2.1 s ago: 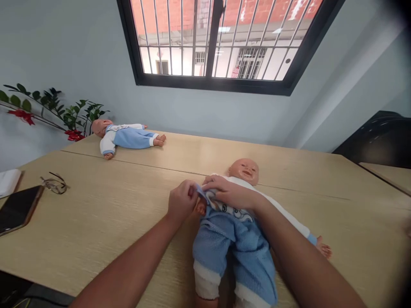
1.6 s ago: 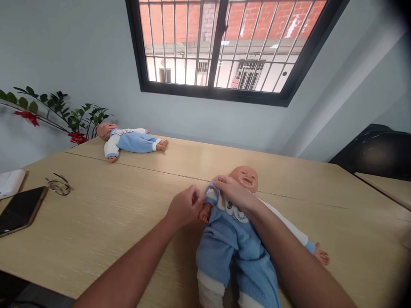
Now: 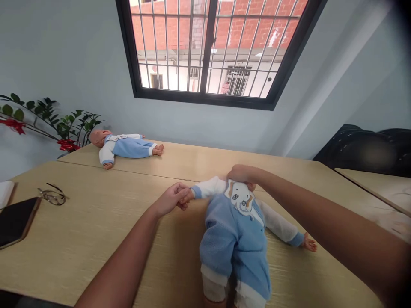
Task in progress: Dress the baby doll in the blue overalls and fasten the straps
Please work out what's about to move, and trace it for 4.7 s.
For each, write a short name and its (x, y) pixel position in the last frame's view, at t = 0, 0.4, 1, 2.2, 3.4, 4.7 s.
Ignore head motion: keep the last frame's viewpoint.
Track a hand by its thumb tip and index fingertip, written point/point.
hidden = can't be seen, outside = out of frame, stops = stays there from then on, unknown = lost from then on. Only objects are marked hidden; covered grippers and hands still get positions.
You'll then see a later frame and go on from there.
baby doll in white bodysuit: (238, 210) (233, 212) (233, 213) (239, 221) (244, 223) (245, 225)
blue doll overalls: (236, 233) (236, 233) (237, 232) (250, 241) (252, 242) (253, 245)
left hand: (190, 188)/(188, 191) (190, 191)/(188, 193) (210, 192)/(206, 190) (245, 202)/(251, 205) (244, 198)/(247, 202) (265, 215)/(261, 202)

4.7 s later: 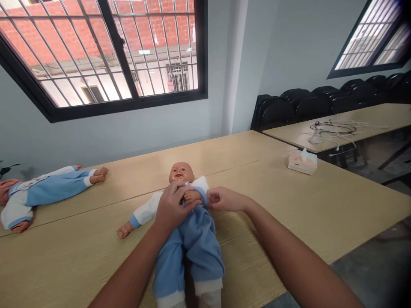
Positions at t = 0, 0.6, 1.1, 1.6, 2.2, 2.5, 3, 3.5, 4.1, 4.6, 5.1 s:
baby doll in white bodysuit: (186, 217) (188, 218) (186, 218) (188, 219) (190, 219) (192, 219) (185, 217) (184, 216) (184, 214) (187, 214) (188, 208)
blue doll overalls: (187, 237) (188, 237) (187, 243) (188, 246) (190, 247) (189, 236) (179, 235) (180, 231) (180, 230) (184, 229) (189, 226)
left hand: (199, 200)/(194, 190) (199, 202)/(194, 192) (209, 222)/(208, 210) (213, 229)/(214, 220) (213, 233)/(215, 224) (192, 200)/(191, 190) (171, 180)/(170, 175) (174, 182)/(173, 177) (181, 184)/(178, 178) (183, 186)/(180, 180) (226, 235)/(230, 218)
right hand: (208, 208)/(210, 207) (207, 188)/(208, 191) (213, 191)/(217, 198) (209, 187)/(214, 193) (208, 181)/(211, 190) (204, 186)/(202, 189) (215, 199)/(213, 203) (211, 191)/(207, 193) (202, 211)/(205, 211) (211, 199)/(212, 204) (209, 185)/(204, 191)

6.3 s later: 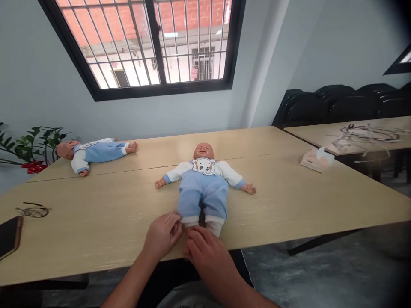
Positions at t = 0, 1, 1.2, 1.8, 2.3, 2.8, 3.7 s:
left hand: (179, 224)/(181, 226) (170, 231)/(174, 233) (181, 243)/(186, 243) (209, 254)/(208, 246) (206, 250)/(198, 237) (221, 253)/(217, 250) (182, 179)/(184, 167)
right hand: (190, 246)/(186, 246) (182, 247)/(179, 249) (193, 252)/(189, 245) (217, 236)/(214, 239) (219, 231)/(217, 233) (227, 231)/(223, 218) (204, 179)/(201, 167)

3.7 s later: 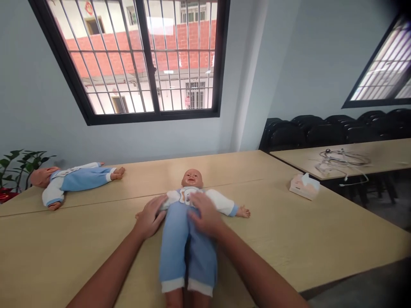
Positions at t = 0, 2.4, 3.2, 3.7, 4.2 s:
baby doll in white bodysuit: (189, 211) (253, 157) stops
blue doll overalls: (189, 231) (247, 159) stops
baby doll in white bodysuit: (73, 179) (73, 179) (83, 177) (99, 176) (132, 178)
blue doll overalls: (84, 179) (84, 179) (92, 178) (107, 178) (137, 182)
left hand: (165, 212)/(169, 197) (134, 182)/(133, 175) (125, 173)/(121, 175) (132, 181)/(132, 185) (140, 207)/(146, 212)
right hand: (190, 213)/(187, 198) (215, 174)/(213, 168) (213, 171)/(212, 170) unknown

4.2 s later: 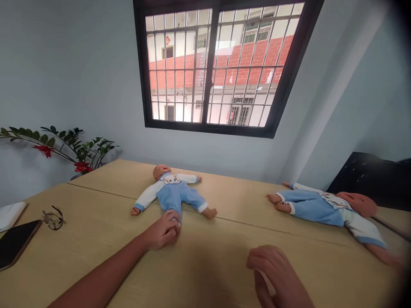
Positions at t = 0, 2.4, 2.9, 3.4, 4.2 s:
baby doll in white bodysuit: (171, 188) (206, 245) (206, 248) (207, 250) (215, 252)
blue doll overalls: (175, 195) (211, 260) (213, 262) (210, 266) (210, 267)
left hand: (177, 230)/(178, 235) (192, 239)/(194, 227) (196, 243)/(196, 231) (200, 242)/(199, 236) (195, 241)/(197, 238)

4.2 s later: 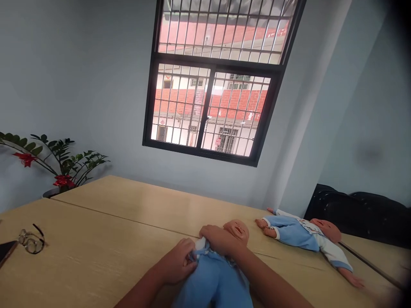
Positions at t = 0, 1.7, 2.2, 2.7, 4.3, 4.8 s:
baby doll in white bodysuit: (220, 265) (229, 264) (231, 272) (226, 266) (216, 264) (216, 256)
blue doll overalls: (215, 282) (228, 277) (229, 283) (228, 281) hidden hidden
left hand: (194, 263)/(196, 259) (231, 249)/(232, 244) (239, 261)/(243, 267) (234, 256)/(228, 247) (222, 251)/(224, 243) (224, 245)/(225, 238)
right hand: (210, 242)/(201, 240) (248, 267)/(238, 251) (260, 269)/(265, 280) (265, 268)/(266, 279) unknown

